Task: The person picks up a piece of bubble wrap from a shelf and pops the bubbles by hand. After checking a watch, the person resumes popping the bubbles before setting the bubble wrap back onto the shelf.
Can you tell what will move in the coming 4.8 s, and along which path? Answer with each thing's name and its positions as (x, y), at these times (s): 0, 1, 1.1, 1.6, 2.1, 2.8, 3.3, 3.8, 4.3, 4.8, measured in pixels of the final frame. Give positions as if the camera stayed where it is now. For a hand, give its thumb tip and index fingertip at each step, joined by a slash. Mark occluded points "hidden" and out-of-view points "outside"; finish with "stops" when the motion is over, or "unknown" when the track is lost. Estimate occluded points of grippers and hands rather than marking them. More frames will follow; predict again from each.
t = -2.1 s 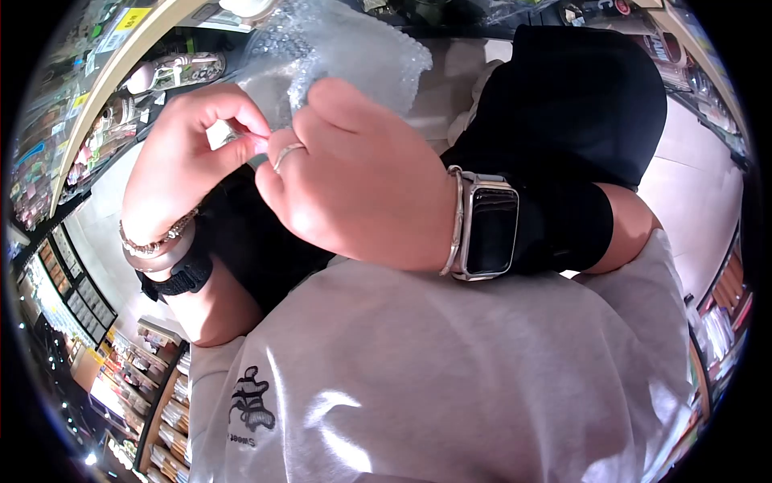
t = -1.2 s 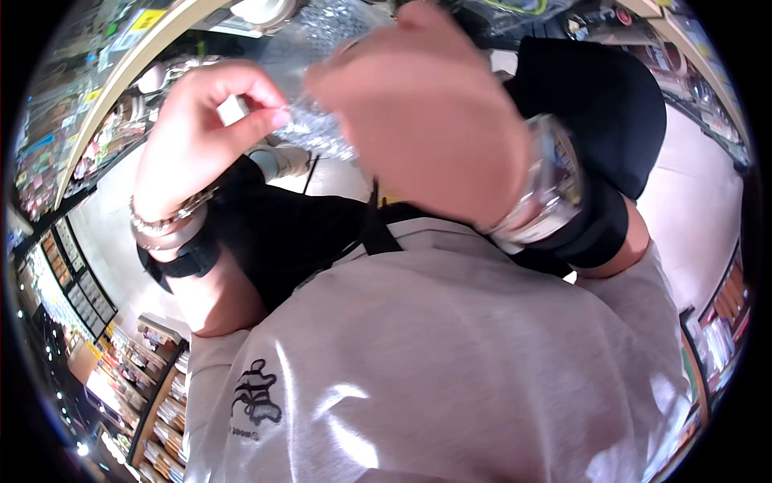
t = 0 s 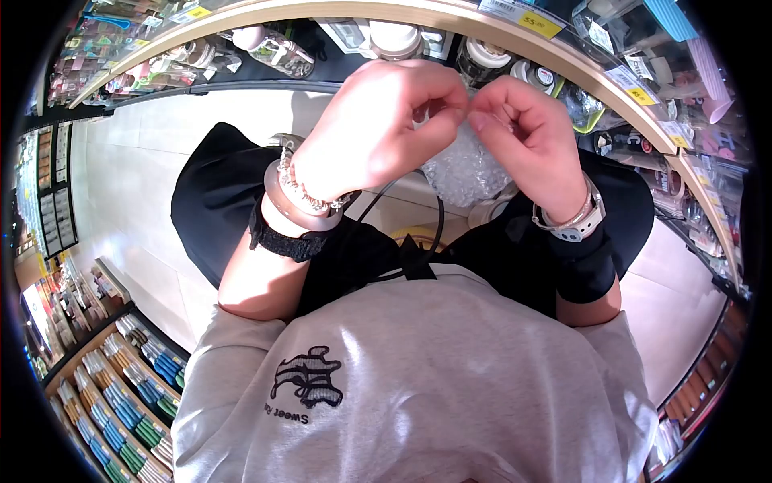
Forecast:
clear bubble wrap sheet: (464, 159) (476, 146) (471, 148) (466, 143) (464, 144) (461, 150) (459, 157) (463, 156) stops
left hand: (448, 120)/(448, 113) (449, 116)/(448, 102) (451, 118)/(447, 105) (441, 118)/(438, 104) (437, 111)/(440, 100) (457, 121)/(455, 116) (451, 115)/(448, 106) (454, 116)/(448, 106) (464, 117)/(456, 109) (461, 116)/(460, 111)
right hand: (471, 123)/(478, 120) (502, 116)/(500, 108) (494, 119)/(494, 109) (496, 116)/(498, 112) (504, 115)/(508, 110) (483, 127)/(483, 112) (490, 120)/(492, 115) (489, 120)/(489, 116) (488, 121)/(490, 117) (481, 122)/(484, 115)

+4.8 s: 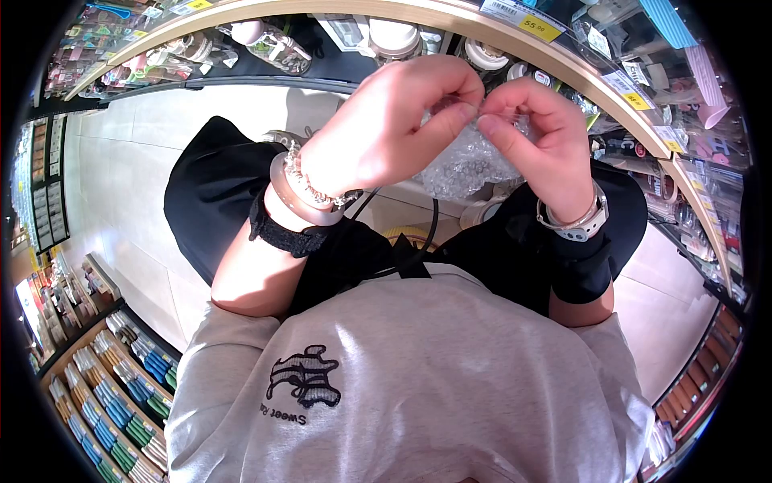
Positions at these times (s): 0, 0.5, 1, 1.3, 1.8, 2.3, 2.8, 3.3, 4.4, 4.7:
clear bubble wrap sheet: (468, 155) (469, 147) (462, 137) (436, 167) (443, 174) (436, 186) (434, 178) (432, 179) (426, 149) (437, 126)
left hand: (462, 113)/(460, 109) (445, 105)/(439, 97) (419, 93)/(413, 86) (456, 132)/(445, 118) (455, 142)/(439, 131) (456, 144)/(441, 134) (443, 133)/(432, 126) (447, 137)/(442, 126) (430, 107)/(432, 96) (437, 128)/(452, 82)
right hand: (482, 120)/(484, 113) (506, 111)/(510, 108) (532, 98)/(531, 88) (471, 143)/(476, 114) (475, 141)/(480, 132) (474, 143)/(473, 139) (476, 139)/(479, 134) (471, 141)/(475, 136) (487, 132)/(487, 126) (473, 144)/(480, 138)

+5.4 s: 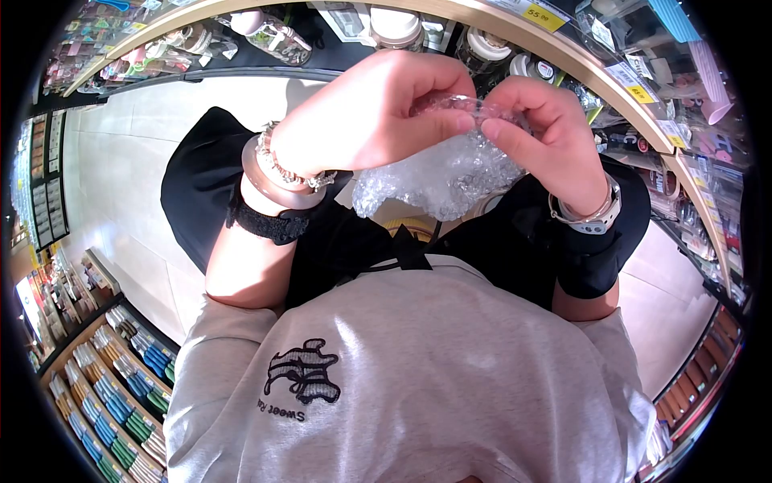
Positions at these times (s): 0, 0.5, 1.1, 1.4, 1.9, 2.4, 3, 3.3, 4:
clear bubble wrap sheet: (442, 163) (444, 163) (456, 156) (457, 163) (449, 171) (446, 143) (441, 131) (448, 126) (466, 126)
left hand: (459, 123)/(451, 115) (470, 119)/(462, 108) (474, 115)/(470, 111) (470, 125)/(462, 121) (462, 125)/(456, 118) (424, 111)/(417, 109) (358, 63)/(351, 67) (342, 43)/(342, 54) (356, 61)/(370, 66)
right hand: (485, 130)/(486, 123) (495, 118)/(497, 115) (509, 112)/(504, 114) (499, 116)/(498, 116) (490, 134)/(494, 130) (510, 134)/(523, 131) (533, 139)/(538, 133) (543, 138)/(543, 135) (545, 118)/(533, 108)

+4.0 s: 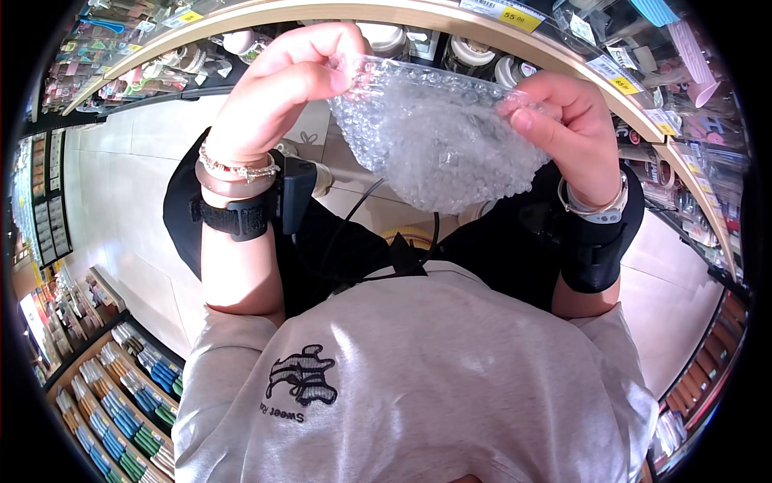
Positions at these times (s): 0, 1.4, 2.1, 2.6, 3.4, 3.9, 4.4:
clear bubble wrap sheet: (439, 133) (444, 150) (455, 121) (452, 76) (514, 120) (493, 148) (496, 141)
left hand: (334, 81)/(347, 84) (402, 129)/(391, 132) (403, 75)/(431, 91) (368, 15)/(395, 22) (423, 99)/(436, 80) (433, 114)/(455, 60) (424, 149)/(460, 65)
right hand: (517, 118)/(505, 109) (505, 127)/(492, 104) (554, 90)/(576, 53) (587, 72)/(586, 61) (618, 60)/(617, 60) (620, 56)/(608, 52) (622, 57)/(611, 53)

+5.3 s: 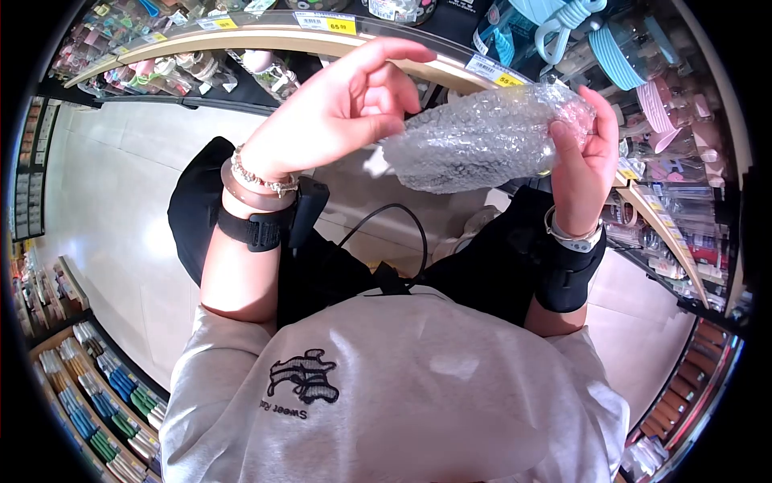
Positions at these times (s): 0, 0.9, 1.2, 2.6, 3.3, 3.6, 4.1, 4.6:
clear bubble wrap sheet: (485, 139) (461, 101) (457, 87) (410, 86) (439, 159) (435, 157) (437, 156) (433, 168)
left hand: (402, 124)/(430, 57) (366, 84)/(376, 23) (375, 66)/(381, 7) (299, 32)/outside (431, 104)/(431, 55) (431, 109)/(429, 97) (443, 118)/(442, 113) (446, 117)/(438, 116)
right hand: (555, 125)/(579, 85) (567, 86)/(602, 52) (521, 114)/(534, 58) (556, 91)/(551, 82) (460, 109)/(461, 99) (462, 113)/(464, 102) (464, 108)/(456, 97) (456, 116)/(452, 104)

